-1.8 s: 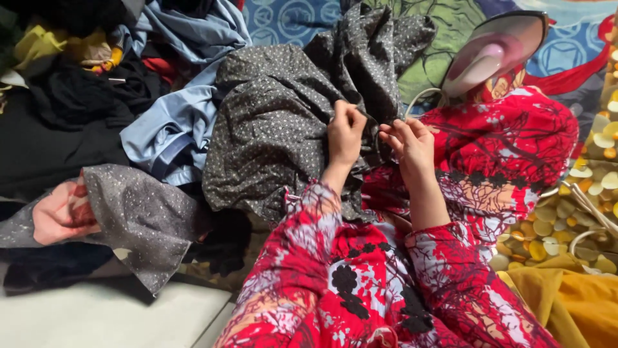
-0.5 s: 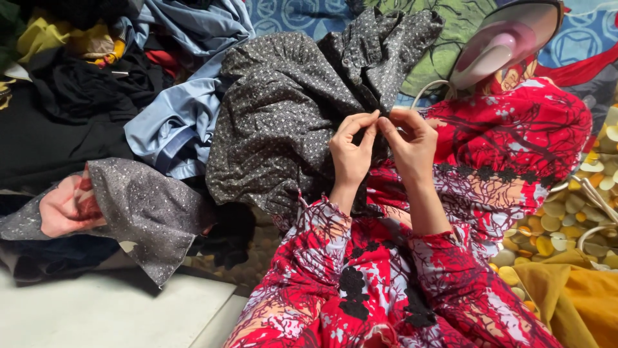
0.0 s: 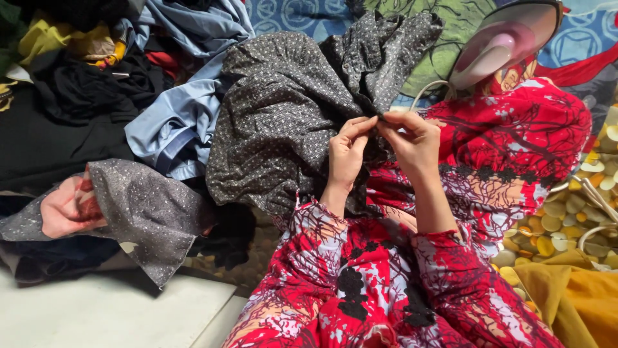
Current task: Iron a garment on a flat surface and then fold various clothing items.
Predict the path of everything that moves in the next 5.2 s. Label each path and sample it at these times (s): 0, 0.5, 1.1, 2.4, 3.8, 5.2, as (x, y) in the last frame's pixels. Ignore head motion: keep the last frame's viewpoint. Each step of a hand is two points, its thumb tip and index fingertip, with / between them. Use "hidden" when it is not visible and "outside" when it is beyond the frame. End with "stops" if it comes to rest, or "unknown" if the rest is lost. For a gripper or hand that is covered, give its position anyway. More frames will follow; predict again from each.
left hand: (368, 132)/(376, 118) (367, 129)/(374, 118) (371, 124)/(375, 121) (372, 132)/(369, 130) (370, 85)/(363, 86) (376, 114)/(377, 103)
right hand: (382, 125)/(384, 116) (383, 122)/(382, 113) (383, 124)/(382, 117) (388, 124)/(383, 125) (404, 106)/(401, 106) (385, 115)/(389, 106)

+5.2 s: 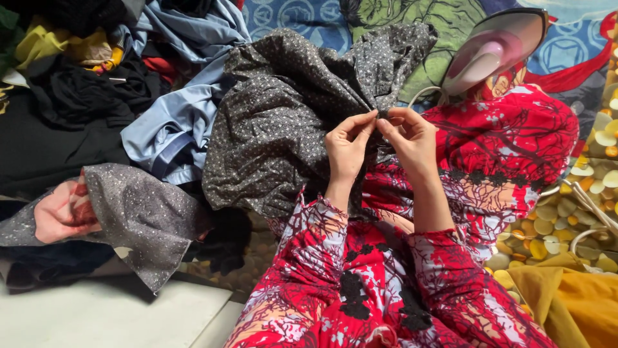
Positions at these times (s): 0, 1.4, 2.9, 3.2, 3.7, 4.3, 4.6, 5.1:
dark gray dotted shirt: (297, 118) (297, 117) (315, 124) (330, 100) (366, 73) (358, 134) (363, 79) (316, 73)
left hand: (373, 122)/(374, 111) (370, 126)/(360, 116) (355, 76)/(333, 35) outside (263, 66)/(236, 56) (388, 54)/(364, 13) outside (257, 8)/(256, 27)
right hand: (382, 123)/(386, 114) (377, 126)/(378, 118) (368, 121)/(359, 98) (419, 36)/(417, 14) (478, 118)/(442, 84) (418, 96)/(414, 77) (427, 39)/(424, 24) (316, 118)/(327, 104)

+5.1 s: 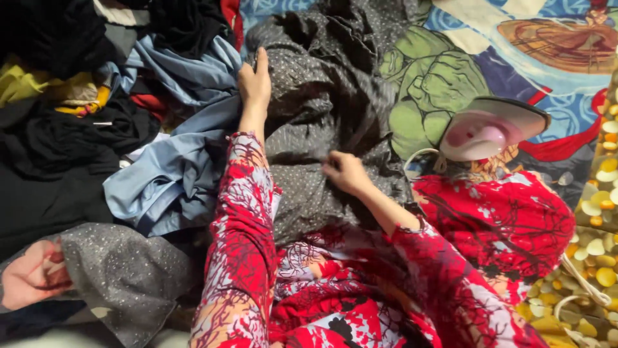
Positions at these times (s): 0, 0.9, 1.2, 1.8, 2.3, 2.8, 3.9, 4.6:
dark gray dotted shirt: (323, 121) (351, 110) (373, 189) (369, 193) (364, 189) (363, 187) (371, 161) (371, 176)
left hand: (263, 48)/(260, 64) (269, 61)/(246, 19) (289, 132)/(284, 126) (363, 124)/(361, 106) (375, 104)/(372, 80) (358, 77)/(366, 67) (360, 81)/(347, 82) (338, 94)/(326, 99)
right hand: (321, 170)/(332, 152) (474, 77)/(471, 60) (442, 234)/(422, 216) (414, 127)/(450, 122) (391, 135)/(403, 114) (396, 136)/(398, 122) (414, 102)/(448, 93) (410, 137)/(415, 140)

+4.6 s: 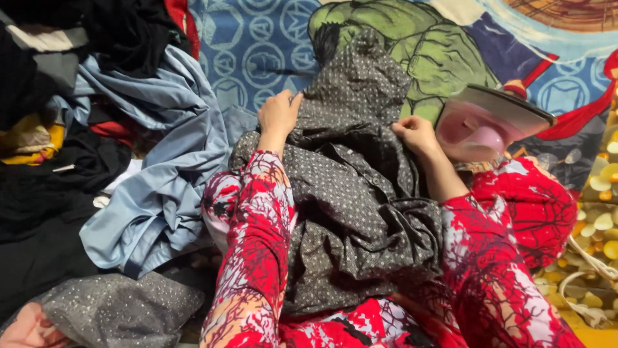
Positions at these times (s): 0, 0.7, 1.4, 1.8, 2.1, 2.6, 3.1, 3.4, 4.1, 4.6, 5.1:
dark gray dotted shirt: (352, 179) (352, 170) (361, 144) (360, 150) (363, 166) (366, 189) (356, 194) (355, 193) (349, 185) stops
pink and white iron: (488, 123) (488, 123) (488, 123) (488, 123) (488, 123) (488, 123) (490, 141) (509, 109) (367, 104) (350, 99) (372, 90)
left hand: (302, 97)/(290, 103) (350, 69)/(347, 52) (376, 13)/(366, 13) (386, 64)/(379, 35) (367, 113)/(355, 49) (367, 137)/(373, 107) (343, 137)/(343, 126) (313, 119)/(312, 110) (294, 114)/(290, 118) stops
right hand: (389, 127)/(395, 129) (401, 94)/(423, 74) (412, 68)/(427, 70) (412, 73)/(428, 61) (392, 102)/(428, 67) (403, 147)/(414, 135) (447, 146)/(472, 158) (473, 119)/(514, 112) (351, 105)/(377, 94) (330, 116)/(356, 100) (367, 88)/(393, 82)

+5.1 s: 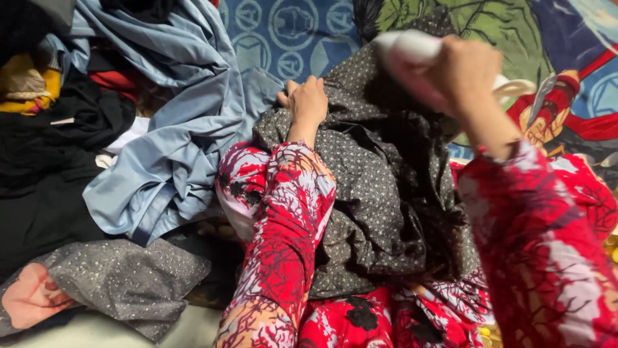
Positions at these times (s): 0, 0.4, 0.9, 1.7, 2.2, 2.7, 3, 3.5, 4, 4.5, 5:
dark gray dotted shirt: (377, 164) (376, 166) (375, 170) (366, 172) (362, 162) stops
pink and white iron: (433, 72) (465, 75) (460, 69) (425, 69) (399, 72) (383, 80) (388, 82) (376, 83) (388, 90) (393, 92) (372, 83)
left hand: (321, 81)/(318, 88) (321, 84)/(317, 91) (334, 74)/(313, 81) (322, 70)/(316, 74) (317, 72)/(314, 76) (314, 76)/(311, 79) stops
right hand: (417, 62)/(448, 58) (439, 70)/(475, 53) (443, 57)/(480, 50) (401, 68)/(435, 56) (366, 77)/(401, 66) (347, 83)/(382, 72) (355, 96)/(385, 81) (337, 82)/(371, 73) (358, 92)/(387, 86) (361, 97)/(395, 89) (335, 81)/(371, 76)

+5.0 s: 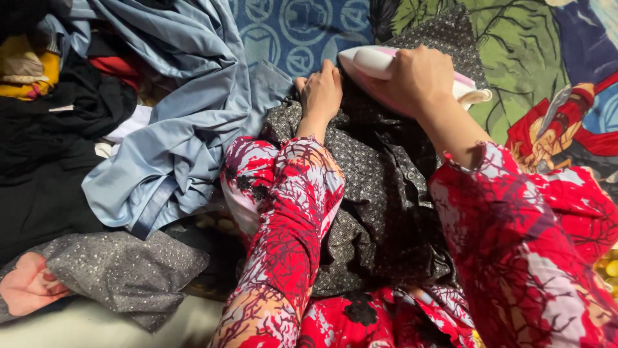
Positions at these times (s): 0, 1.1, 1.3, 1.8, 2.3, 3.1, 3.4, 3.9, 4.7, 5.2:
dark gray dotted shirt: (379, 164) (381, 167) (380, 166) (379, 165) (386, 168) stops
pink and white iron: (404, 80) (443, 81) (439, 85) (405, 83) (477, 63) (484, 78) (483, 65) (492, 78) (494, 58) (498, 61)
left hand: (337, 69)/(331, 71) (336, 66)/(331, 69) (335, 66)/(330, 69) (335, 67)/(331, 69) (337, 65)/(333, 68) (343, 65)/(338, 68) (342, 68)/(338, 71) (342, 66)/(337, 68) (344, 66)/(339, 69) (349, 65)/(345, 68)
right hand: (363, 76)/(401, 72) (422, 71)/(466, 67) (416, 83)/(457, 74) (371, 78)/(402, 71) (461, 46)/(510, 43) (471, 54)/(519, 60) (471, 37)/(517, 43) (484, 52)/(528, 62) (487, 27)/(532, 34) (494, 23)/(532, 30)

